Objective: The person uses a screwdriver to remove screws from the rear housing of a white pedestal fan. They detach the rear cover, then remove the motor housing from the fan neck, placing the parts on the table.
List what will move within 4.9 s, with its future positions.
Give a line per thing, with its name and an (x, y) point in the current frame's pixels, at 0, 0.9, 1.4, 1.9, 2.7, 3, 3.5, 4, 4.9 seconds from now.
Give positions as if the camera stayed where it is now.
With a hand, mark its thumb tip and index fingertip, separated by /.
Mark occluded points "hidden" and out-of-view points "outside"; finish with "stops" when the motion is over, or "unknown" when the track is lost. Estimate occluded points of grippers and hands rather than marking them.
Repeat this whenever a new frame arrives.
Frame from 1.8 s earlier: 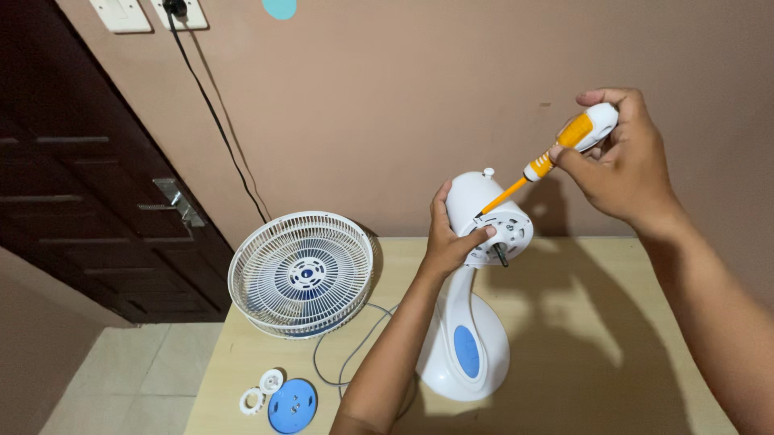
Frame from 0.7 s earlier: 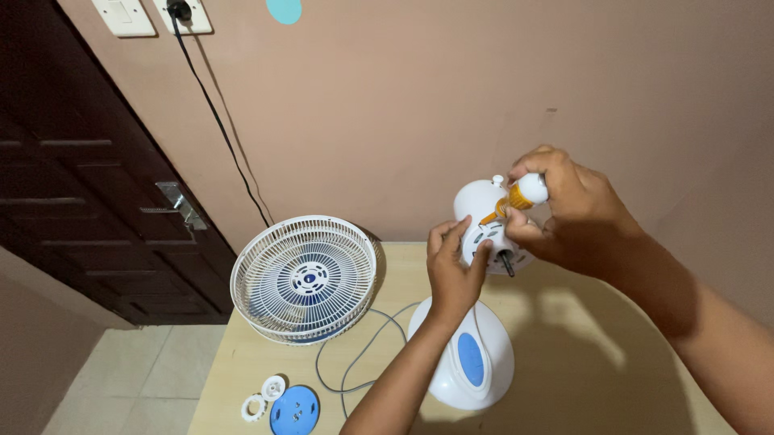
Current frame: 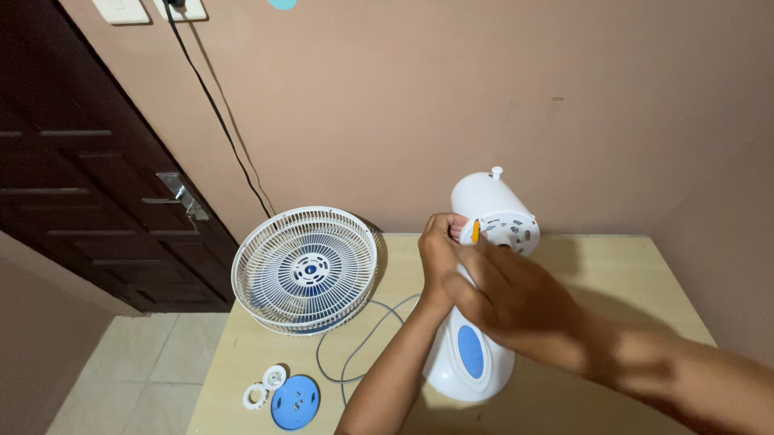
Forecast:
orange and white screwdriver handle: (474, 247) (506, 199) (467, 151) (471, 146) (472, 169) (506, 284) (524, 273) (485, 174) (507, 309)
orange screwdriver shaft: (475, 230) (490, 216) (485, 210) (480, 205) (490, 226) (493, 234) (495, 232) (497, 239) (500, 253)
white fan motor housing: (486, 201) (472, 193) (461, 201) (467, 206) (469, 210) (496, 199) (493, 196) (473, 192) (490, 197)
left hand: (469, 226)/(464, 221) (483, 232)/(467, 219) (482, 229)/(464, 219) (485, 241)/(445, 203) (483, 243)/(462, 184) (486, 245)/(467, 188) (487, 235)/(474, 219) (492, 237)/(476, 222) (491, 235)/(482, 224)
right hand: (465, 292)/(452, 274) (504, 210)/(506, 179) (469, 176)/(463, 129) (468, 172)/(466, 120) (474, 189)/(471, 146) (505, 308)/(506, 292) (512, 286)/(519, 275) (475, 203)/(485, 154) (498, 334)/(501, 334)

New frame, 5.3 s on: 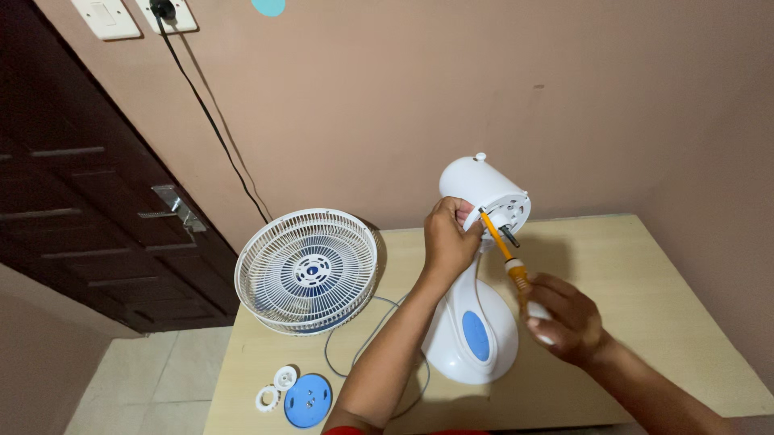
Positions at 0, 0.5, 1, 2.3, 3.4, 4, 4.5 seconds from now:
orange and white screwdriver handle: (527, 300) (562, 304) (565, 275) (546, 252) (529, 337) (489, 419) (519, 432)
orange screwdriver shaft: (495, 234) (508, 239) (556, 206) (573, 216) (551, 286) (503, 358) (531, 374)
white perforated round motor cover: (499, 217) (497, 219) (491, 222) (498, 233) (487, 335) (445, 410) (364, 395)
left hand: (480, 221)/(470, 211) (480, 224)/(466, 212) (477, 233)/(458, 213) (473, 239)/(462, 221) (471, 356)/(443, 324) outside/(409, 386) (387, 412)/(333, 382)
right hand: (519, 306)/(533, 314) (549, 307)/(582, 317) (581, 273)/(569, 271) (519, 240)/(521, 232) (509, 327)/(508, 317) (468, 398)/(467, 389) (502, 405)/(498, 403)

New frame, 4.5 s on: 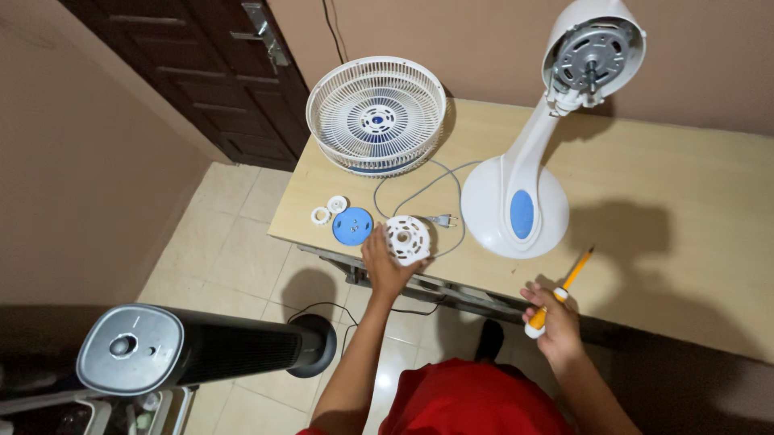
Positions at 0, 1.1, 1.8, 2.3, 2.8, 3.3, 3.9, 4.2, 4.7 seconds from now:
orange and white screwdriver handle: (545, 314) (537, 316) (505, 354) (505, 355) (520, 319) (543, 305) (553, 281) (553, 284) (547, 286)
orange screwdriver shaft: (578, 268) (555, 263) (506, 296) (497, 289) (522, 262) (556, 225) (553, 206) (555, 204) (564, 207)
left hand: (424, 262)/(381, 224) (467, 257)/(442, 222) (505, 281)/(516, 279) (495, 277)/(504, 272) (520, 252)/(535, 246) (568, 232)/(584, 236) (564, 208)/(578, 212) (566, 209)/(579, 209) (565, 218)/(582, 219)
right hand: (536, 288)/(532, 287) (535, 289)/(529, 287) (509, 317)/(494, 317) (504, 314)/(488, 313) (523, 283)/(509, 285) (557, 263)/(543, 247) (558, 249)/(551, 227) (560, 243)/(546, 228) (556, 252)/(541, 243)

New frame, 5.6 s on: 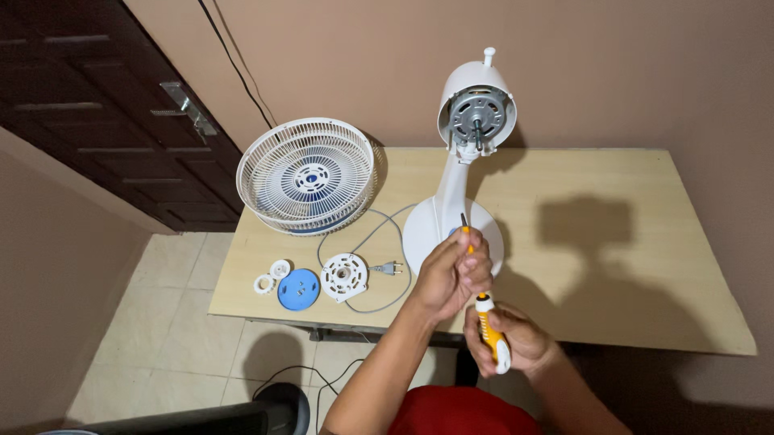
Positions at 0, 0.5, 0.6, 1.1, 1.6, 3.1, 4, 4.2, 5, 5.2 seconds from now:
orange and white screwdriver handle: (492, 335) (471, 299) (476, 311) (474, 290) (470, 281) (481, 320) (483, 206) (488, 204) (504, 229) (506, 234)
orange screwdriver shaft: (469, 248) (441, 240) (450, 241) (497, 250) (480, 274) (494, 316) (532, 170) (548, 157) (530, 177) (528, 191)
left hand: (460, 232)/(475, 246) (425, 214)/(444, 234) (432, 216)/(460, 224) (483, 291)/(477, 275) (462, 278)/(459, 277) (501, 327)/(481, 321) (493, 220)/(492, 206) (501, 217)/(499, 201) (513, 239)/(516, 215) (522, 237)/(529, 213)
right hand: (493, 308)/(475, 329) (468, 293)/(463, 306) (478, 289)/(465, 300) (501, 275)/(487, 255) (490, 276)/(496, 272) (509, 324)/(513, 312) (534, 181)/(522, 174) (550, 168)/(543, 159) (524, 189)/(519, 190) (521, 208)/(517, 209)

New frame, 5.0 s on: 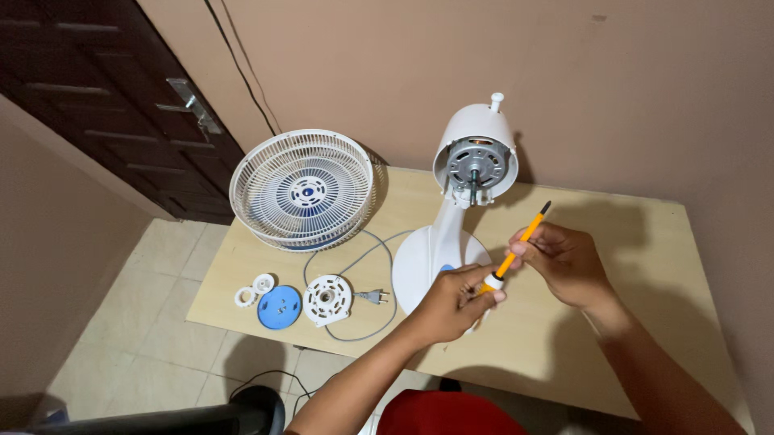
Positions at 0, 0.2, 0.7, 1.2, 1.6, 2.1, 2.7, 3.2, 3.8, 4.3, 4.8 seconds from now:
orange and white screwdriver handle: (484, 297) (483, 308) (494, 300) (530, 292) (523, 297) (509, 311) stops
orange screwdriver shaft: (524, 239) (520, 252) (504, 232) (519, 259) (512, 268) (499, 268) stops
white fan motor housing: (476, 140) (476, 140) (476, 140) (476, 140) (476, 140) (476, 140) (469, 137) (468, 128) (465, 127) (467, 128) (471, 132)
left hand: (496, 302)/(504, 274) (506, 304)/(517, 277) (501, 287)/(503, 259) (418, 207)/(423, 204) (406, 167)/(420, 167) (404, 135)/(419, 144) (441, 112)/(452, 115) (450, 114)/(436, 109) (447, 118)/(438, 108) (451, 127)/(446, 111) (455, 147)/(452, 111)
right hand: (517, 247)/(512, 246) (513, 265)/(509, 264) (508, 284)/(495, 266) (519, 287)/(525, 282) (514, 295)/(522, 287) (505, 243)/(520, 227) (519, 126)/(485, 117) (505, 115)/(479, 105) (502, 123)/(500, 113) (505, 129)/(506, 118) (508, 138)/(517, 124)

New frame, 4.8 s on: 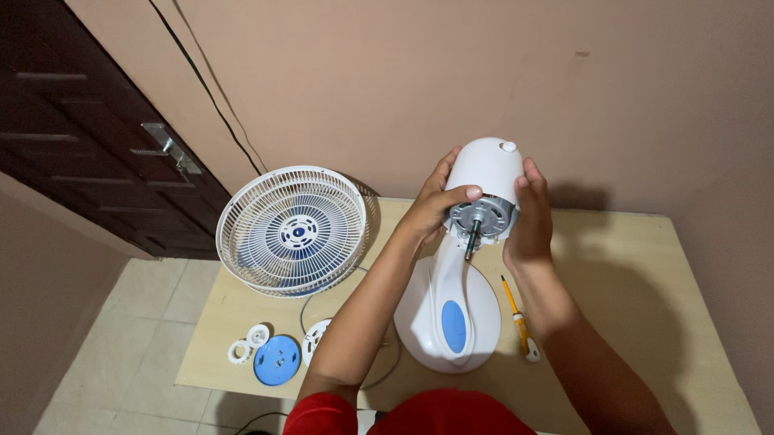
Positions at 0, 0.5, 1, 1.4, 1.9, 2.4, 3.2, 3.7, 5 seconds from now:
right hand: (525, 179)/(525, 161) (525, 183)/(524, 162) (538, 184)/(521, 160) (506, 238)/(493, 203) (493, 231)/(480, 221) (490, 229)/(482, 214) (478, 242)/(477, 211) (482, 236)/(479, 212) (534, 211)/(494, 196)

